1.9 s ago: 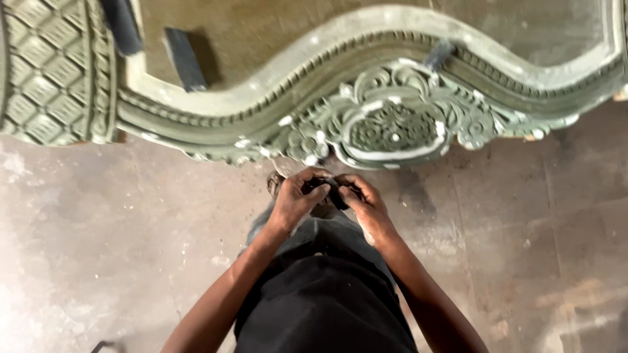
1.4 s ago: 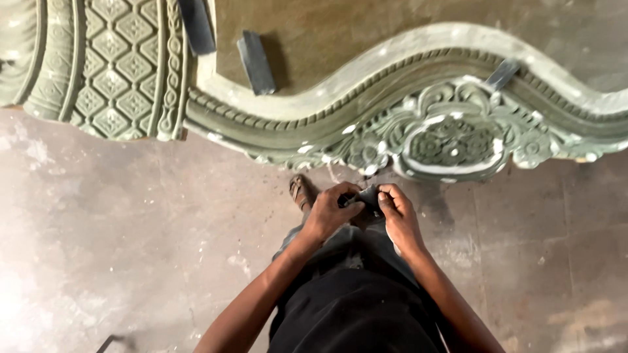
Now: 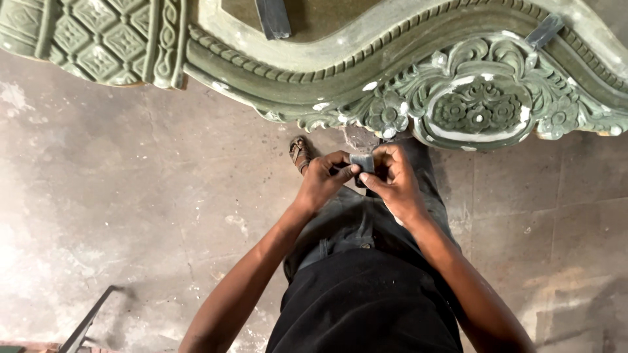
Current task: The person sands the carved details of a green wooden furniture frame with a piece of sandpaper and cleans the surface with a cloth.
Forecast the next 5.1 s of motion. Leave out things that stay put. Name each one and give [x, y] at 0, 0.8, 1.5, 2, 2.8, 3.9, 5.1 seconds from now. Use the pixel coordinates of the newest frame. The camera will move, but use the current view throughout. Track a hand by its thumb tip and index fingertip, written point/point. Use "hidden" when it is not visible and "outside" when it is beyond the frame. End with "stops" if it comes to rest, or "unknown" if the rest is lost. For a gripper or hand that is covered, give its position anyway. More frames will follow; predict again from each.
dark grey sandpaper piece: [361, 164] [433, 118] [421, 100] [399, 123] [386, 118] [353, 150] [350, 156]
left hand: [355, 167]/[351, 171] [332, 119]/[326, 92] [325, 139]/[350, 99] [395, 124]/[391, 107] [386, 120]/[376, 88] [349, 144]/[353, 143] [334, 151]/[346, 149]
right hand: [364, 178]/[374, 158] [417, 115]/[425, 119] [414, 105]/[424, 91] [410, 118]/[402, 127] [401, 113]/[396, 121] [383, 147]/[382, 152] [377, 154]/[378, 162]

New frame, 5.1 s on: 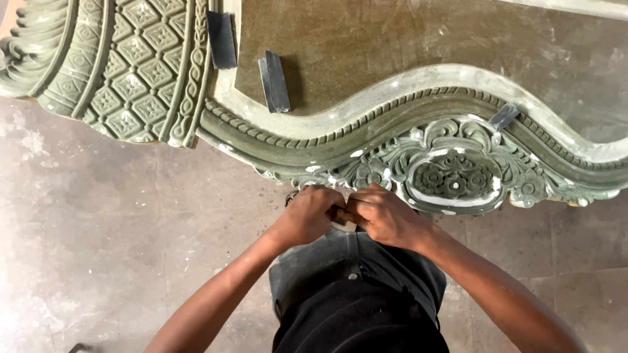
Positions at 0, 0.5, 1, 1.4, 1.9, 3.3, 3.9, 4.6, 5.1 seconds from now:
dark grey sandpaper piece: [341, 216] [345, 221] [341, 226] [341, 219] [340, 198] [327, 204] [330, 223] [324, 233] [331, 246]
left hand: [327, 211]/[338, 210] [331, 221]/[345, 216] [342, 234]/[345, 235] [336, 221]/[342, 224] [336, 198]/[339, 197] [316, 210]/[325, 206] [340, 229]/[342, 225] [337, 235]/[335, 237] [338, 233]/[337, 234]
right hand: [366, 215]/[367, 222] [359, 224]/[370, 226] [355, 237]/[371, 237] [357, 229]/[371, 232] [359, 192]/[359, 195] [340, 204]/[343, 203] [353, 227]/[371, 224] [346, 237]/[368, 241] [342, 240]/[364, 236]

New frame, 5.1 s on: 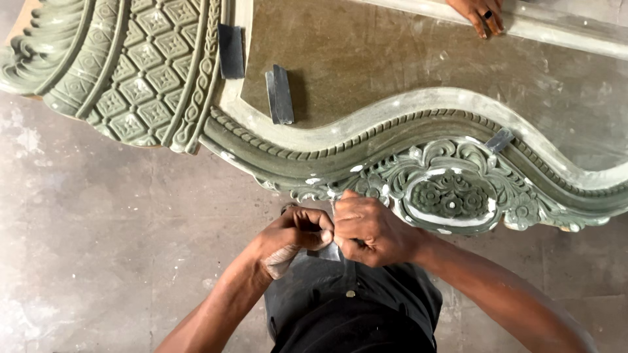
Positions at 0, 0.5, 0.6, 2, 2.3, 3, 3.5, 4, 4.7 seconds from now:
dark grey sandpaper piece: [325, 250] [316, 218] [315, 221] [286, 196] [294, 202] [322, 228] [325, 225] [320, 215] [324, 213]
left hand: [331, 237]/[331, 238] [328, 223]/[327, 221] [333, 223]/[332, 223] [286, 181]/[287, 175] [295, 192]/[294, 185] [321, 226]/[320, 221] [319, 221]/[325, 215] [314, 209]/[321, 207] [322, 212]/[320, 209]
right hand: [336, 243]/[357, 241] [325, 232]/[344, 227] [326, 231]/[337, 233] [303, 248]/[313, 252] [304, 225]/[312, 207] [329, 223]/[337, 225] [346, 221]/[347, 221] [335, 214]/[344, 222] [338, 206]/[325, 185]

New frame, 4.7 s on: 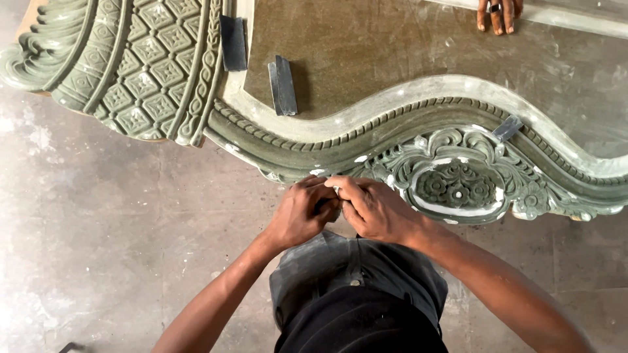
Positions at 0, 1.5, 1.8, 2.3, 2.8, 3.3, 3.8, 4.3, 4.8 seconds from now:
dark grey sandpaper piece: [332, 208] [333, 188] [351, 186] [346, 191] [331, 189] [347, 202] [351, 191] [343, 193] [340, 193]
left hand: [329, 207]/[328, 204] [339, 179]/[335, 187] [339, 187]/[342, 188] [332, 196]/[341, 188] [323, 190]/[325, 186] [356, 189]/[348, 197] [339, 190]/[345, 183] [325, 198]/[335, 195] [328, 197]/[333, 193]
right hand: [345, 200]/[332, 179] [474, 87]/[471, 91] [359, 175]/[354, 179] [360, 191]/[362, 191] [349, 184]/[355, 185] [363, 195]/[383, 193] [369, 189]/[380, 190] [360, 194]/[362, 191] [357, 191]/[369, 194]

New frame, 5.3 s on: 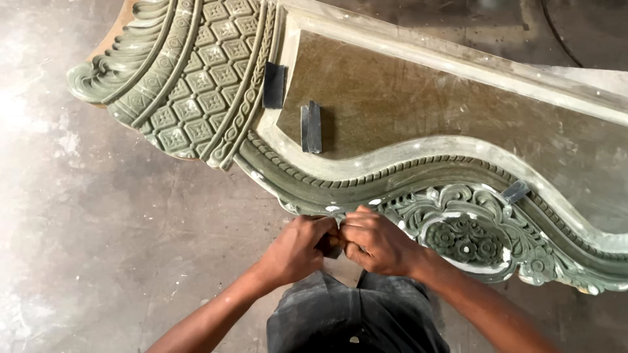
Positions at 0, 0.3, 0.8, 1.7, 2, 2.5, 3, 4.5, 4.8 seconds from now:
dark grey sandpaper piece: [333, 244] [336, 233] [343, 239] [315, 234] [335, 262] [342, 275] [343, 302] [314, 320] [315, 310]
left hand: [316, 248]/[325, 238] [322, 236]/[331, 229] [337, 240]/[340, 234] [319, 232]/[322, 239] [329, 264]/[328, 262] [339, 288]/[341, 280] [342, 312]/[338, 305] [297, 306]/[312, 306] [315, 309]/[315, 305]
right hand: [347, 247]/[361, 248] [352, 235]/[364, 234] [360, 233]/[368, 233] [322, 229]/[340, 221] [334, 250]/[338, 246] [353, 270]/[357, 264] [357, 294]/[354, 288] [312, 324]/[314, 298] [327, 307]/[317, 289]

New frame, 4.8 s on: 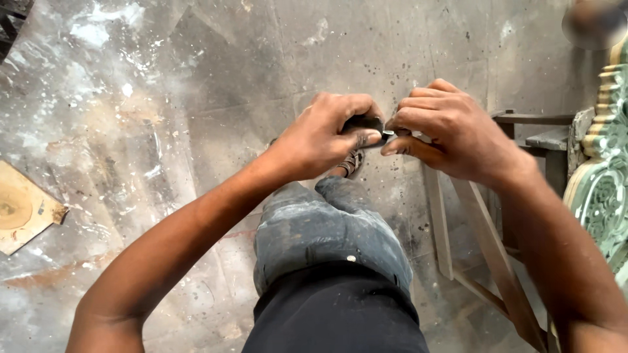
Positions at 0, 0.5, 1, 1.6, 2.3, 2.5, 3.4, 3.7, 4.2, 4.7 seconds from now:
dark grey sandpaper piece: [371, 132] [377, 121] [317, 105] [302, 138] [440, 198] [471, 194] hidden hidden hidden hidden
small folded sandpaper strip: hidden [403, 131] [591, 109] [395, 156] [435, 211] [455, 208] [570, 140] [578, 114] [587, 113] [572, 118]
left hand: [378, 135]/[376, 131] [393, 124]/[389, 128] [321, 86]/[323, 87] [306, 128]/[308, 129] [446, 207]/[448, 202] [474, 207]/[479, 200] [561, 90]/[581, 95] [584, 82]/[597, 78] [590, 82]/[612, 76] [584, 84]/[605, 78]
right hand: [387, 152]/[403, 132] [385, 134]/[404, 131] [550, 95]/[545, 86] [385, 148]/[385, 154] [432, 213]/[424, 193] [452, 204]/[444, 191] [570, 125]/[578, 128] [572, 109]/[584, 113] [587, 106]/[596, 108] [572, 108]/[579, 111]

